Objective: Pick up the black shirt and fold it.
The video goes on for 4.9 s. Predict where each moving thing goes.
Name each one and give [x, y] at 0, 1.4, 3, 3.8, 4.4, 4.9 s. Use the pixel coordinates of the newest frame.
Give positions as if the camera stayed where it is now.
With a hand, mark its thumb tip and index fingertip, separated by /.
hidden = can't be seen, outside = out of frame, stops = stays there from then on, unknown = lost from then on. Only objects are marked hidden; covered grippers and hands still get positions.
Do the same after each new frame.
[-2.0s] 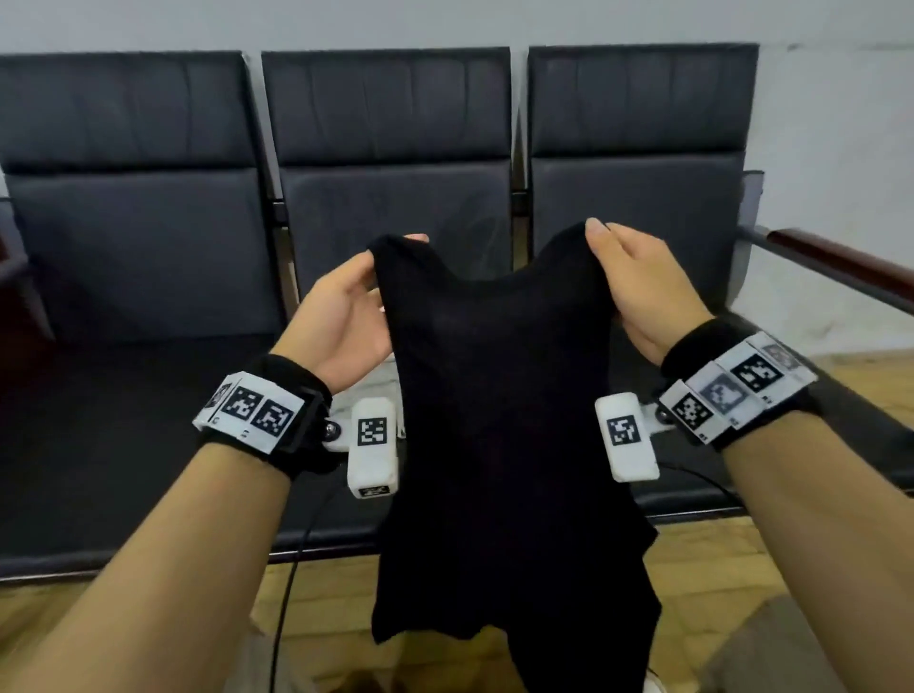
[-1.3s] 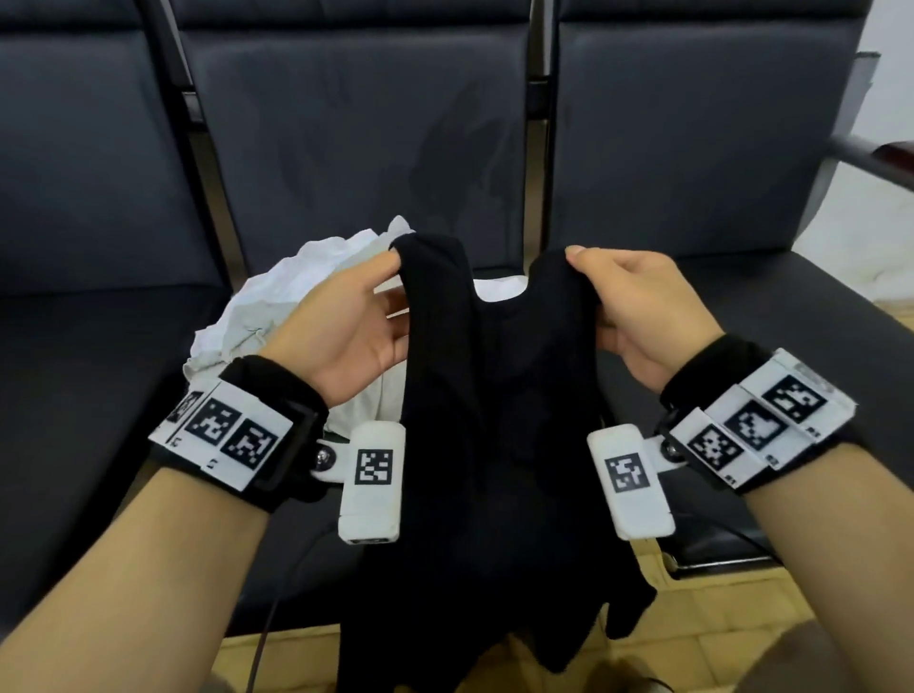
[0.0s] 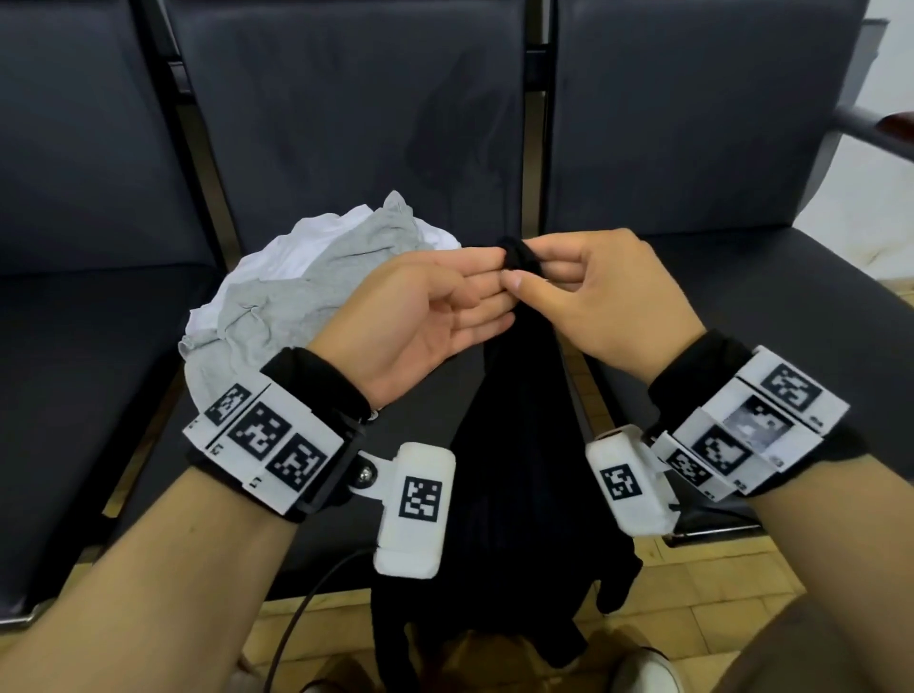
black shirt: [514, 464] [644, 466] [480, 456] [500, 476] [558, 484] [540, 494]
left hand: [466, 309]/[505, 261] [586, 484]/[519, 464] [332, 224]/[360, 232] [305, 251]/[369, 245] [423, 317]/[455, 307] [405, 315]/[437, 325]
right hand: [513, 277]/[494, 259] [905, 157]/[882, 125] [620, 395]/[602, 461] [640, 408]/[619, 403] [671, 286]/[623, 287] [696, 270]/[667, 295]

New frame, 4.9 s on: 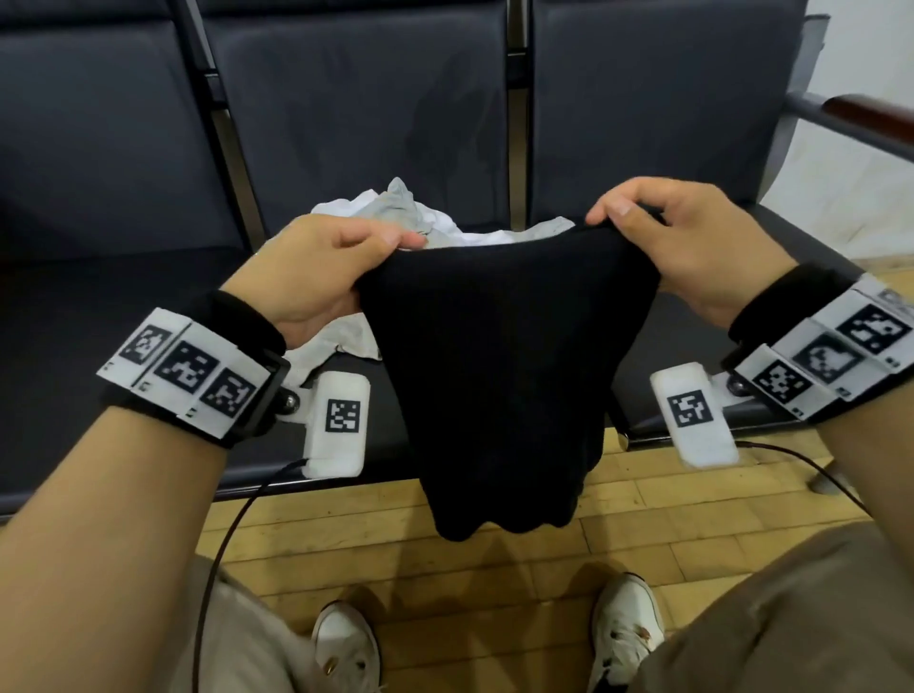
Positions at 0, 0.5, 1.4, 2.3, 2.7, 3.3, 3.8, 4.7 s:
black shirt: [503, 372] [479, 337] [441, 96] [464, 395] [469, 396] [472, 392] [391, 291] hidden
left hand: [401, 239]/[424, 248] [360, 186]/[361, 164] outside [383, 368]/[376, 369] [408, 345]/[401, 349] [432, 353]/[444, 343] [319, 205]/[339, 222] outside
right hand: [607, 200]/[587, 219] [601, 211]/[584, 206] outside [527, 331]/[532, 349] [521, 340]/[529, 346] [503, 350]/[508, 348] [470, 207]/[445, 204] outside

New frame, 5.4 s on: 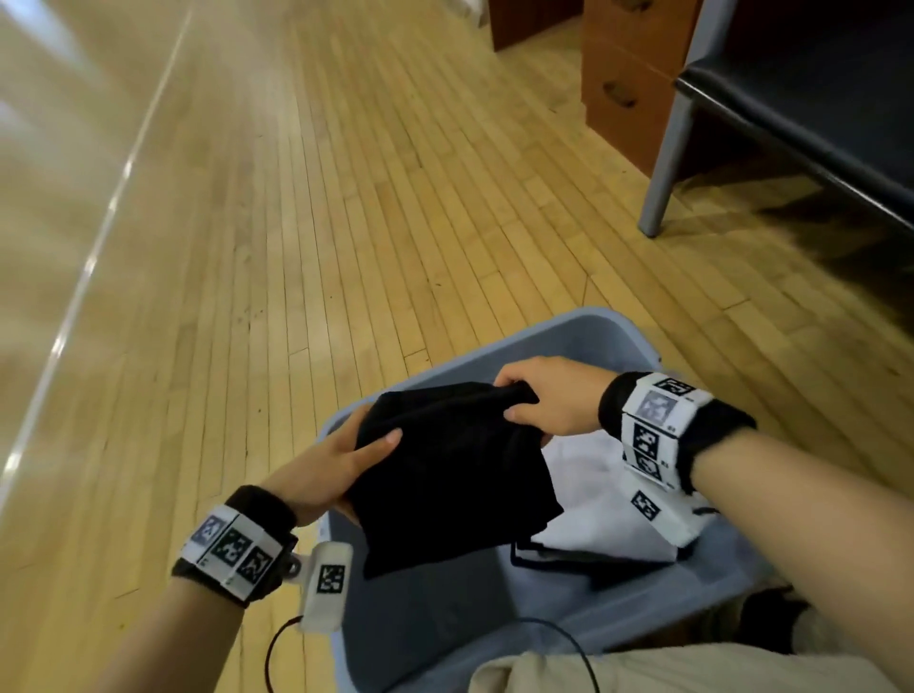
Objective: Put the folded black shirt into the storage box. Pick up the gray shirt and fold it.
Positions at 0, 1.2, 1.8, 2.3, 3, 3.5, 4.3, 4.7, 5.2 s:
black shirt: [454, 472] [576, 473] hidden hidden hidden hidden hidden hidden hidden
left hand: [401, 433]/[403, 410] [786, 299]/[771, 318] outside outside outside outside unknown
right hand: [503, 408]/[495, 399] outside outside outside outside outside unknown

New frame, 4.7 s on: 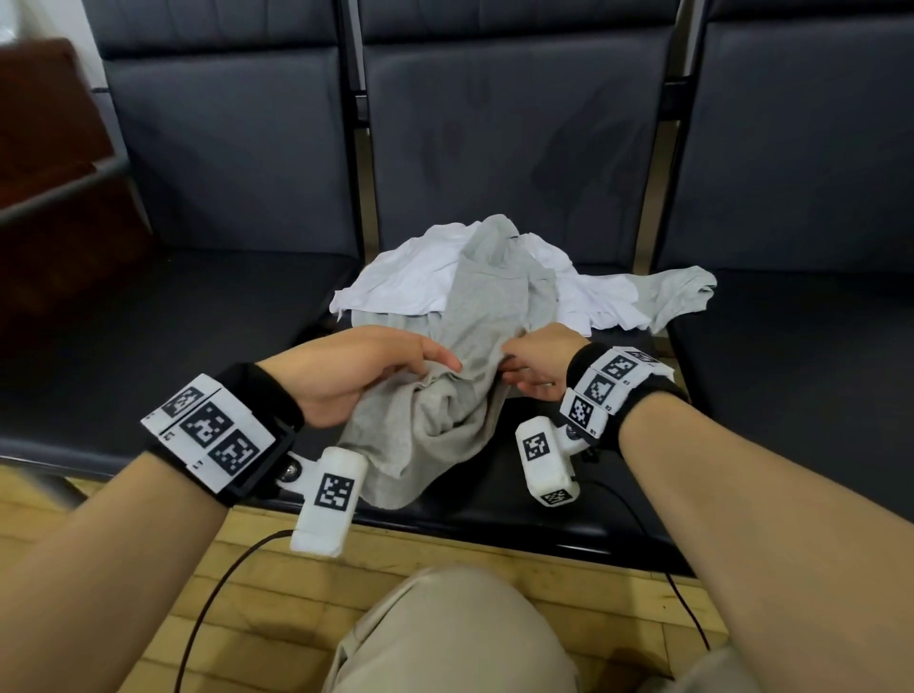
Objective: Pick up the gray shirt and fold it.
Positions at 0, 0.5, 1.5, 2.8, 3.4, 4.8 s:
gray shirt: [454, 372] [447, 413] [426, 432] [424, 354] [477, 292] [598, 254]
left hand: [432, 374]/[462, 375] [445, 295]/[434, 344] [424, 362]/[400, 392] [360, 153]/[413, 165] outside unknown
right hand: [502, 347]/[500, 357] [410, 368]/[420, 368] [493, 387]/[481, 366] [511, 259]/[475, 270] outside/[684, 27] unknown

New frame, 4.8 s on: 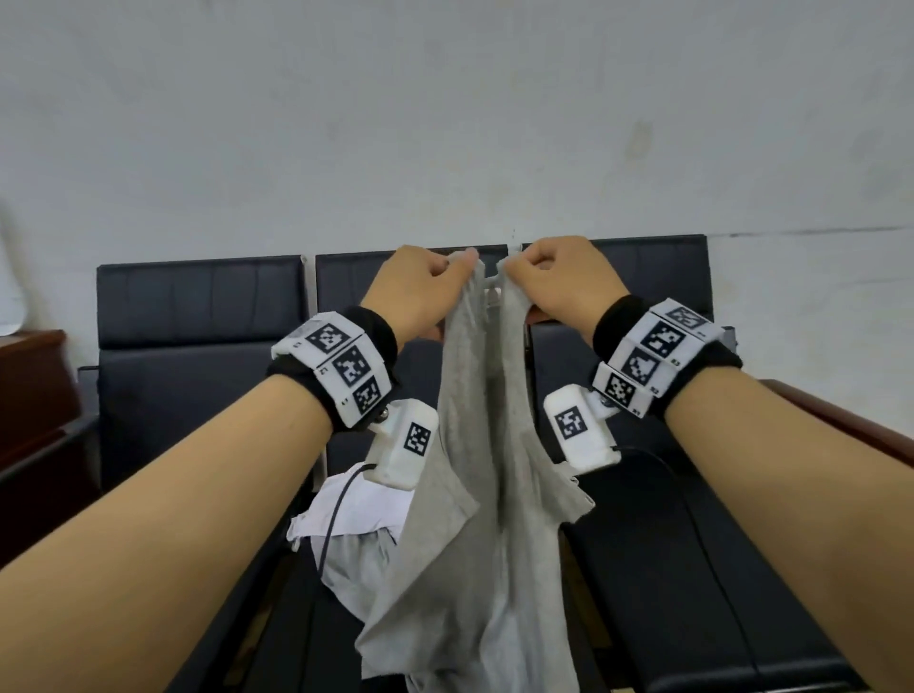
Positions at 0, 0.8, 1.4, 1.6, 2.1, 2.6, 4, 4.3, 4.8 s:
gray shirt: [486, 507] [484, 495] [491, 443] [478, 443] [503, 494] [477, 509] [458, 519] [496, 553] [498, 528]
left hand: [471, 249]/[457, 302] [482, 282]/[500, 303] [460, 270]/[435, 315] [468, 236]/[454, 302] [493, 330]/[508, 358] [460, 350]/[490, 330] [453, 380]/[466, 372] [441, 410]/[440, 445] [422, 377]/[436, 370]
right hand: [504, 259]/[508, 279] [506, 248]/[483, 261] [570, 180]/[543, 178] [581, 157]/[555, 152] [512, 305]/[517, 315] [575, 404]/[564, 455] [512, 439]/[493, 432] [527, 420]/[513, 422] [535, 379]/[519, 373]

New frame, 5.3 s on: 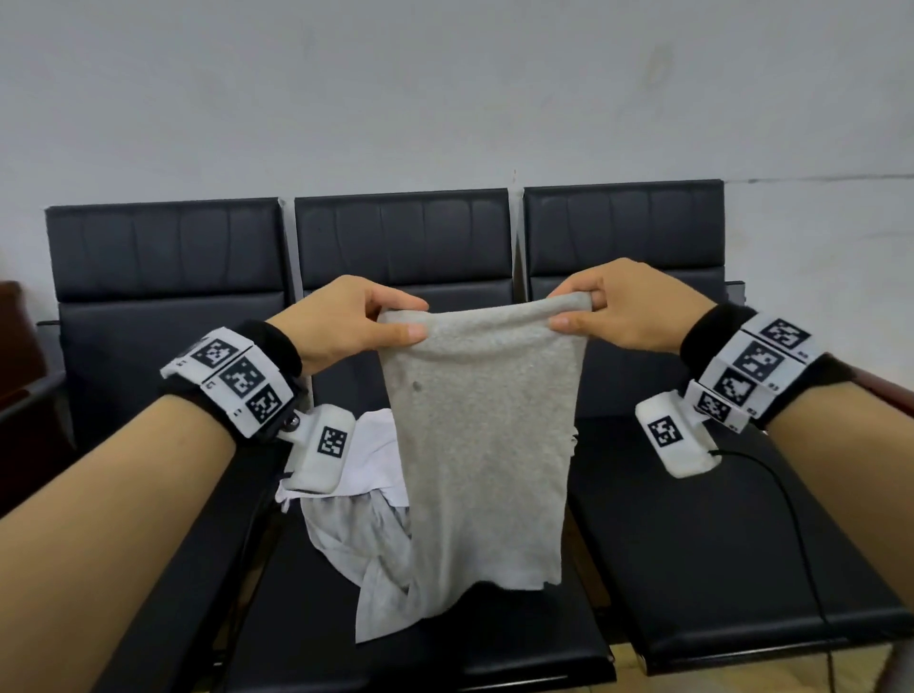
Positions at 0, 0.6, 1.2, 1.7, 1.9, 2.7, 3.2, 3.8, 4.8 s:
gray shirt: [483, 450] [489, 393] [489, 493] [494, 362] [496, 396] [496, 570] [493, 568] [486, 522] outside
left hand: [425, 331]/[435, 314] [435, 308]/[419, 303] [430, 440]/[416, 445] [433, 290]/[422, 302] [433, 354]/[420, 370] [440, 520]/[422, 530] [439, 508]/[429, 512] [429, 503]/[412, 493] outside
right hand: [548, 323]/[545, 314] [551, 271]/[554, 286] [560, 420]/[557, 433] [569, 272]/[568, 287] [570, 333]/[573, 347] [527, 498]/[542, 511] [514, 498]/[526, 513] [487, 470]/[478, 465] [101, 642]/[94, 642]

